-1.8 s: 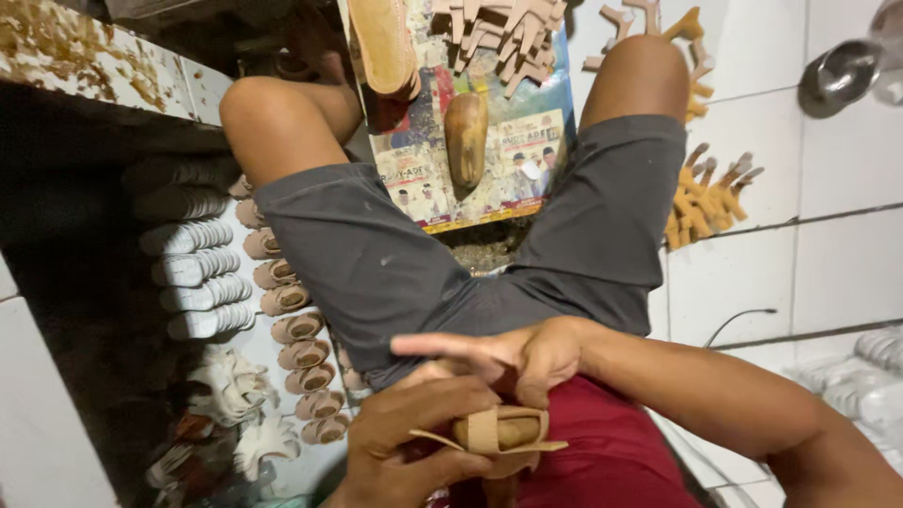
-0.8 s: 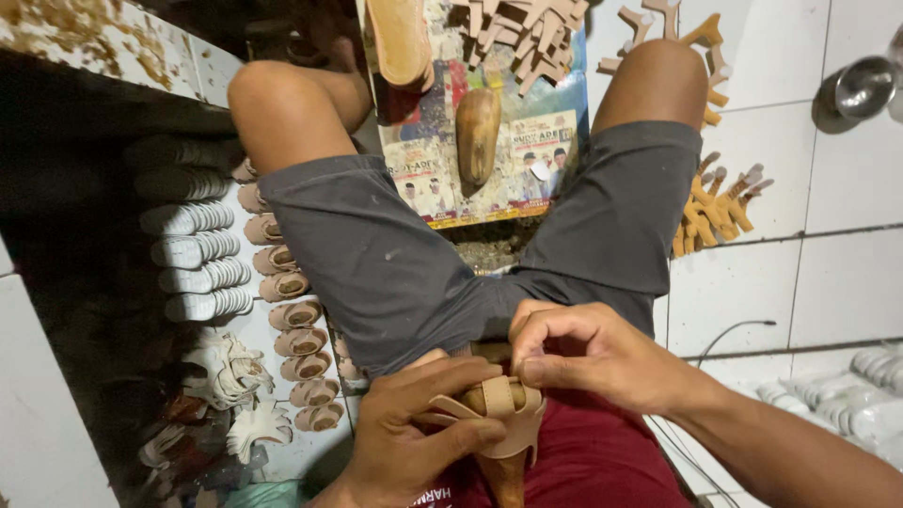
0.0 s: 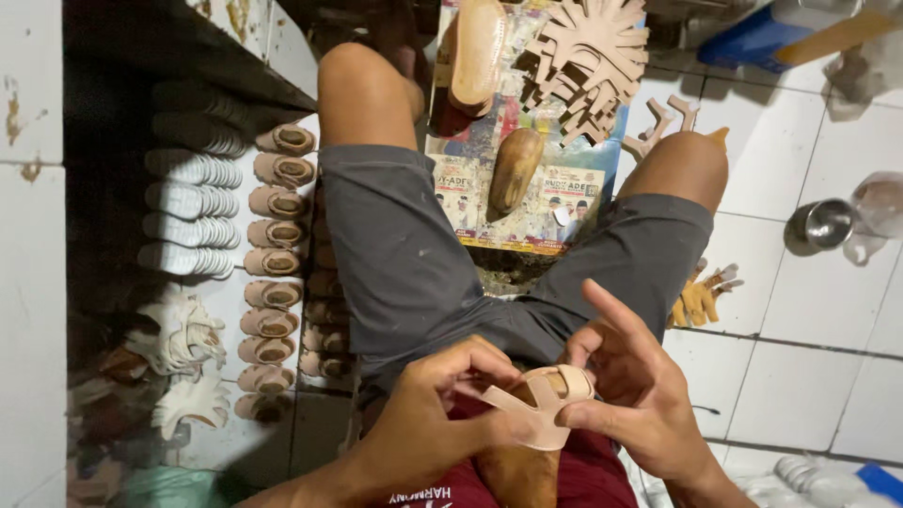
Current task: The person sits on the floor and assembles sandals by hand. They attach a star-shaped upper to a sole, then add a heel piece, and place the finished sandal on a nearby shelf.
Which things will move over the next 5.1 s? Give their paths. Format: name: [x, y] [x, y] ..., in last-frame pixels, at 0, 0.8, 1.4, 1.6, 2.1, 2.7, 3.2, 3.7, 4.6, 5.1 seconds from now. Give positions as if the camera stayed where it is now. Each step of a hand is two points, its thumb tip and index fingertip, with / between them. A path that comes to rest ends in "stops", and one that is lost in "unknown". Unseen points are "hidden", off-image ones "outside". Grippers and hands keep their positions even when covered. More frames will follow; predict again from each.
wooden last with beige sandal upper and sole: [533, 423] [520, 436] [513, 454] [514, 456] [510, 404] [587, 256] [569, 223] [563, 209] [567, 188] [559, 190]
Y-shaped beige and yellow heel strap: hidden hidden hidden hidden hidden hidden hidden hidden [794, 289] [806, 267]
left hand: [521, 424]/[514, 387] [495, 390]/[516, 364] [494, 409]/[498, 417] [500, 417]/[506, 412] [490, 333]/[548, 358] [574, 248]/[590, 214] [590, 252]/[587, 177] [571, 248]/[558, 182] [650, 196]/[635, 168] [664, 173]/[656, 134]
right hand: [567, 416]/[590, 289] [543, 435]/[566, 287] [539, 475]/[574, 297] [539, 477]/[577, 303] [537, 378]/[565, 271] [664, 264]/[586, 225] [650, 270]/[609, 208] [607, 258]/[620, 200] [756, 267]/[765, 263] [778, 247]/[810, 247]

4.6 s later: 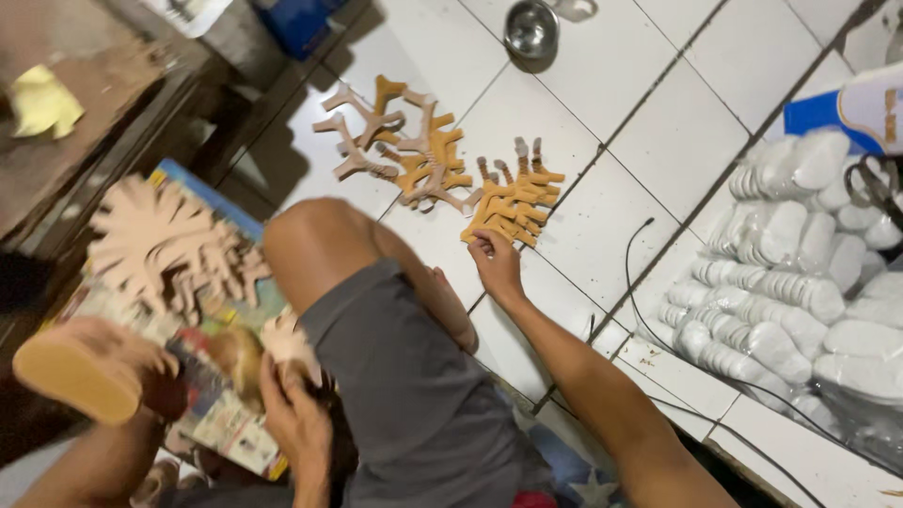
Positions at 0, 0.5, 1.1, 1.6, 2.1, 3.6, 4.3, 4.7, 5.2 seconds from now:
wooden last with beige sandal upper and sole: [289, 346] [291, 346] [293, 347] [293, 347] [293, 347] [293, 347] [284, 375] [298, 442] [215, 446]
Y-shaped beige and yellow heel strap: [505, 209] [514, 147] [601, 193] outside outside outside [291, 470] outside outside
left hand: [286, 361]/[261, 341] [299, 290]/[260, 268] [355, 317]/[312, 284] outside outside outside [182, 485]/[185, 421] outside outside
right hand: [462, 232]/[467, 216] [485, 153]/[502, 123] [575, 185]/[569, 207] outside outside outside [338, 469]/[319, 467] outside outside

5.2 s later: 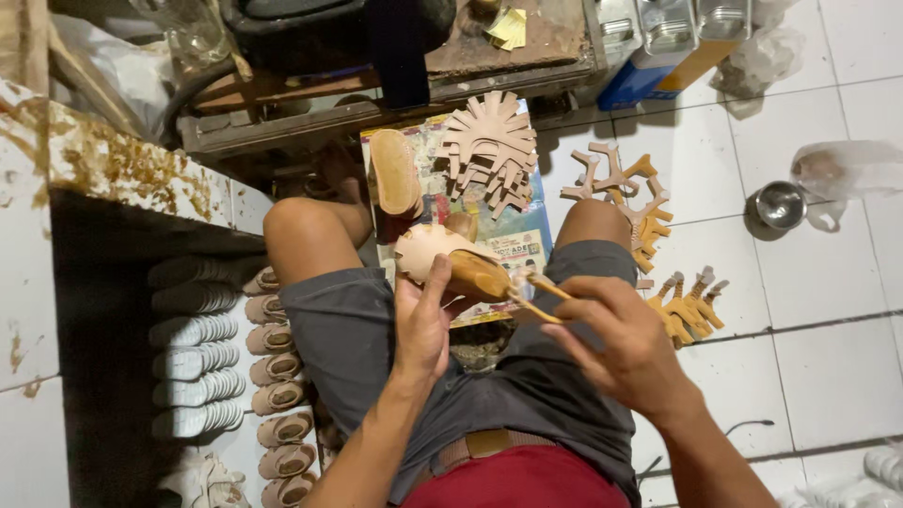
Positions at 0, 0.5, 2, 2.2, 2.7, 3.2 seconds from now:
wooden last with beige sandal upper and sole: [451, 264] [464, 276] [442, 319] [441, 322] [438, 240] [396, 206]
Y-shaped beige and yellow heel strap: [536, 296] [502, 289] [479, 330] [474, 324] [456, 277] [383, 274]
left hand: [439, 260]/[440, 239] [491, 311]/[467, 262] [459, 349]/[435, 303] [450, 337]/[429, 298] [447, 287]/[427, 275] [368, 295]/[345, 283]
right hand: [550, 330]/[566, 311] [506, 337]/[518, 284] [497, 368]/[497, 329] [491, 364]/[493, 324] [491, 276]/[483, 260] [416, 269]/[403, 256]

